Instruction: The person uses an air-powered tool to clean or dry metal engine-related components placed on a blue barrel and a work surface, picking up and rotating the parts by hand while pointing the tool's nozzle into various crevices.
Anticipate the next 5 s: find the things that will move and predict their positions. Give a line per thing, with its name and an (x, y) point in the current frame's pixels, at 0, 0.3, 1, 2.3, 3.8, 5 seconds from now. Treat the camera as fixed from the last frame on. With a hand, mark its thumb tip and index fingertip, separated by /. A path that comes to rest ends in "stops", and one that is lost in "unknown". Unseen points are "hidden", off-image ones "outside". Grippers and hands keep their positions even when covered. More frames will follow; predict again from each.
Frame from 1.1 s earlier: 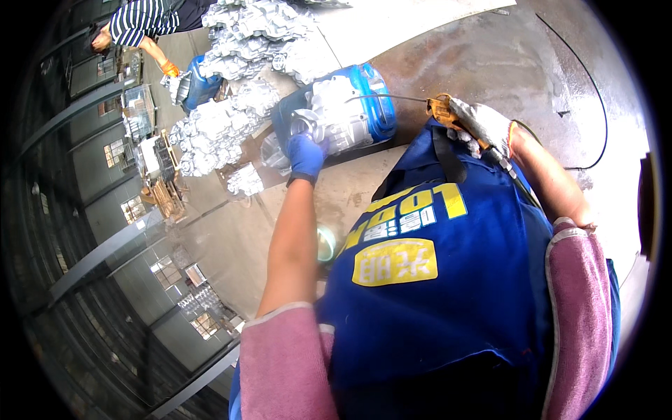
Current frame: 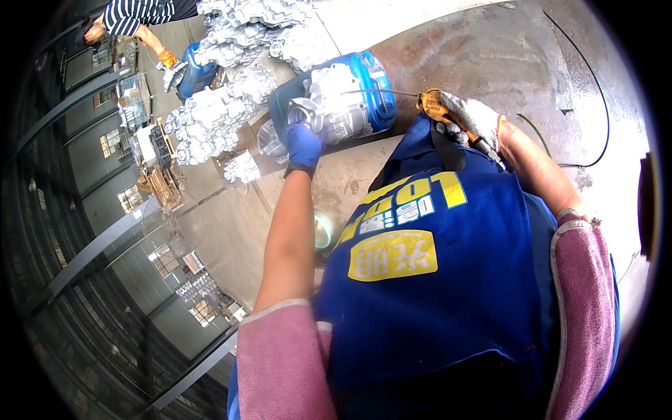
silver metal engine casting: (327, 105) (327, 105) (328, 105) (311, 110) (300, 104) (306, 105)
orange air blow gun with long nozzle: (439, 108) (435, 106) (440, 109) (414, 104) (445, 73) (359, 47)
left hand: (326, 128)/(311, 120) (327, 129)/(314, 123) (325, 129)/(312, 121) (295, 133)/(291, 126) (303, 99)/(292, 84) (264, 121)/(267, 111)
right hand: (443, 93)/(436, 117) (440, 91)/(432, 115) (444, 93)/(438, 118) (420, 106)/(441, 124) (451, 50)/(429, 58) (352, 43)/(376, 58)

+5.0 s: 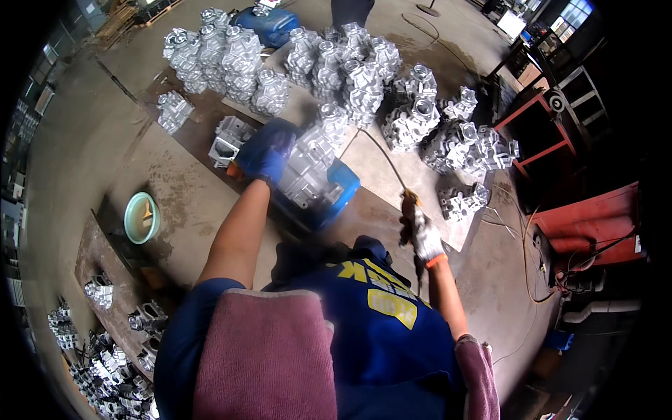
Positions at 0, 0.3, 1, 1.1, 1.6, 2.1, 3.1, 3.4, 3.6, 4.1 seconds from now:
orange air blow gun with long nozzle: (411, 207) (399, 238) (415, 224) (421, 230) (409, 232) (405, 232) (410, 249) (406, 249) (405, 249) (411, 252)
left hand: (278, 134)/(284, 131) (297, 149)/(289, 149) (277, 137)/(271, 149) (277, 132)/(270, 147) (273, 131)/(266, 148) (268, 133)/(259, 147) (268, 134)/(261, 147) (268, 134)/(262, 145) (265, 134)/(257, 145) (268, 132)/(264, 142)
right hand: (417, 205)/(403, 217) (409, 227)/(395, 242) (417, 212)/(403, 223) (422, 221)/(410, 227) (422, 222)/(401, 229) (418, 222)/(399, 231) (416, 241)/(403, 245) (410, 242)/(398, 246) stops

